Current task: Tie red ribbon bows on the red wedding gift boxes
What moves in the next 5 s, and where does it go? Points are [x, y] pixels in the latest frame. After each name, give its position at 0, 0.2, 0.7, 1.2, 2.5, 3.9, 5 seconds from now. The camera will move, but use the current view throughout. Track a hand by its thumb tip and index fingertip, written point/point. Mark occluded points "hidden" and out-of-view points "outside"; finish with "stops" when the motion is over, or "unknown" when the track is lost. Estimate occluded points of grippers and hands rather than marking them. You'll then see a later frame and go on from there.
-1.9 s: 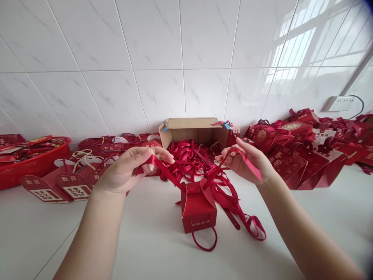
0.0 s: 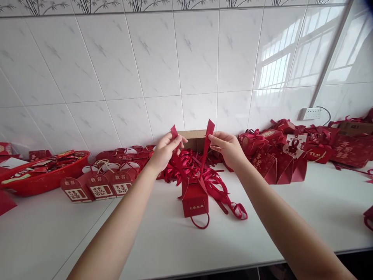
left hand: [183, 137]/[184, 141] [179, 133]/[182, 138] [181, 133]/[179, 136] [186, 132]/[184, 135] [184, 130]/[182, 134] [187, 150]/[190, 144] [175, 147]/[169, 125]
right hand: [209, 136]/[210, 138] [212, 135]/[211, 137] [209, 135]/[209, 137] [209, 135]/[208, 137] [210, 134]/[210, 136] [200, 158]/[191, 157] [212, 140]/[214, 136]

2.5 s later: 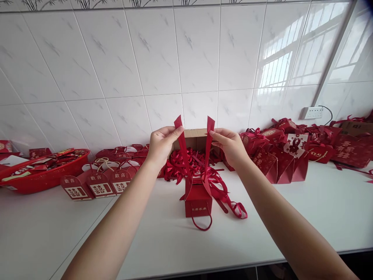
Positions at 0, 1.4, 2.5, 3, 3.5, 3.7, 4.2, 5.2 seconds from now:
red satin ribbon: [198, 178] [193, 170] [193, 182] [194, 178] [196, 183] [197, 185] [197, 187] [197, 188]
left hand: [184, 128]/[182, 132] [187, 148]/[190, 142] [175, 146]/[169, 124] [188, 136]/[175, 113] [155, 170]/[158, 157] [152, 190]/[158, 188] [191, 186]/[187, 187] [185, 188]/[178, 196]
right hand: [210, 132]/[210, 135] [200, 157]/[191, 156] [212, 139]/[215, 134] [193, 131]/[198, 126] [234, 154]/[231, 146] [225, 168]/[220, 164] [203, 184]/[214, 192] [206, 184]/[214, 195]

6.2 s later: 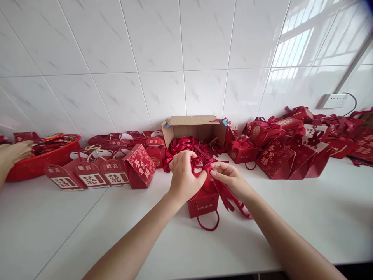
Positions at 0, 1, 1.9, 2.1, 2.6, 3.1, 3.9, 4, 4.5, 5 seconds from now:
red gift box with cord handles and gold emblem: [203, 199] [204, 198] [205, 197] [204, 198] [203, 198] [202, 198] [203, 199] [202, 199] [205, 213] [203, 213]
red satin ribbon: [203, 171] [195, 180] [199, 176] [200, 177] [201, 174] [199, 177] [200, 176] [202, 176] [204, 191] [199, 192]
left hand: [203, 168]/[197, 158] [191, 179]/[185, 192] [197, 176]/[197, 175] [200, 178]/[201, 172] [201, 180]/[200, 178] [200, 180]/[199, 179] [198, 183]/[199, 182] [197, 181]/[199, 182] [199, 187]/[202, 187] [195, 185]/[200, 185]
right hand: [213, 171]/[210, 169] [201, 176]/[204, 180] [203, 175]/[208, 185] [202, 178]/[205, 182] [203, 177]/[207, 172] [201, 182]/[200, 180] [203, 177]/[200, 184] [206, 174]/[202, 184] [214, 195]/[206, 176] [216, 189]/[199, 191]

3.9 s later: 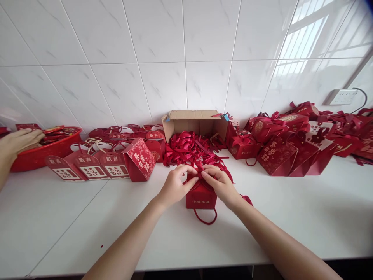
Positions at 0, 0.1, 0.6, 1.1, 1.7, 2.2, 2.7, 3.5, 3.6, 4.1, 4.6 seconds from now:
red gift box with cord handles and gold emblem: [201, 193] [200, 193] [202, 207] [201, 207] [201, 208] [202, 208] [201, 208] [200, 210] [200, 210] [198, 211] [198, 213]
red satin ribbon: [199, 170] [201, 171] [203, 185] [197, 186] [197, 190] [197, 191] [200, 192] stops
left hand: [197, 177]/[197, 176] [196, 175]/[198, 176] [197, 181]/[200, 181] [194, 180]/[198, 179] [192, 181]/[195, 186] [196, 183]/[192, 191] [202, 187]/[202, 189] [206, 185]/[201, 191] [206, 188]/[202, 191] [203, 196]/[200, 193] [205, 194]/[200, 194]
right hand: [201, 171]/[199, 179] [205, 169]/[200, 178] [212, 190]/[204, 171] [214, 184]/[198, 185] [214, 193]/[194, 199] [210, 196]/[194, 201] [214, 189]/[201, 192] [219, 187]/[209, 190] [219, 187]/[210, 190] [221, 185]/[214, 189] [218, 187]/[213, 188]

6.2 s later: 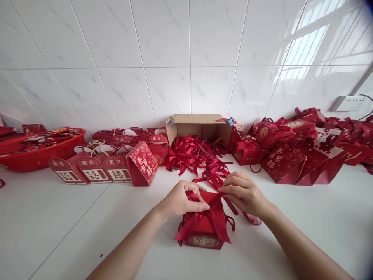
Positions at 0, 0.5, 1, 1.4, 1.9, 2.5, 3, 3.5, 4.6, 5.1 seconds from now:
red gift box with cord handles and gold emblem: [204, 225] [203, 215] [202, 214] [201, 215] [201, 214] [201, 214] [201, 215] [203, 215] hidden [264, 168]
red satin ribbon: [207, 207] [204, 197] [204, 199] [203, 199] [201, 198] [198, 199] [199, 200] [199, 203] hidden [266, 158]
left hand: [211, 208]/[202, 210] [208, 196]/[201, 197] [207, 199]/[202, 200] [206, 198]/[201, 197] [191, 169]/[196, 190] [189, 169]/[193, 186] [182, 164]/[190, 176] [184, 164]/[190, 177] [188, 167]/[189, 179] [141, 156]/[131, 152]
right hand: [225, 191]/[220, 192] [225, 190]/[219, 189] [225, 187]/[219, 189] [225, 186]/[219, 189] [225, 184]/[217, 181] [210, 190]/[208, 195] [202, 198]/[207, 202] [206, 202]/[206, 203] unknown

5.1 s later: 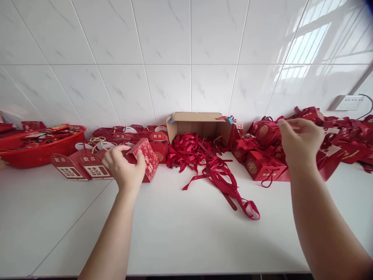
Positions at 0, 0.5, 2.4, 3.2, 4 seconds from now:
red floral gift box with gold lettering: [144, 160] [150, 165] [180, 173] [178, 165] [176, 163]
left hand: [143, 152]/[132, 149] [142, 152]/[139, 154] [171, 159]/[169, 160] [185, 173]/[187, 167] [186, 173]/[191, 172]
right hand: [281, 122]/[280, 126] [266, 120]/[264, 125] [211, 170]/[208, 174] [200, 169]/[195, 170] [192, 176]/[190, 177]

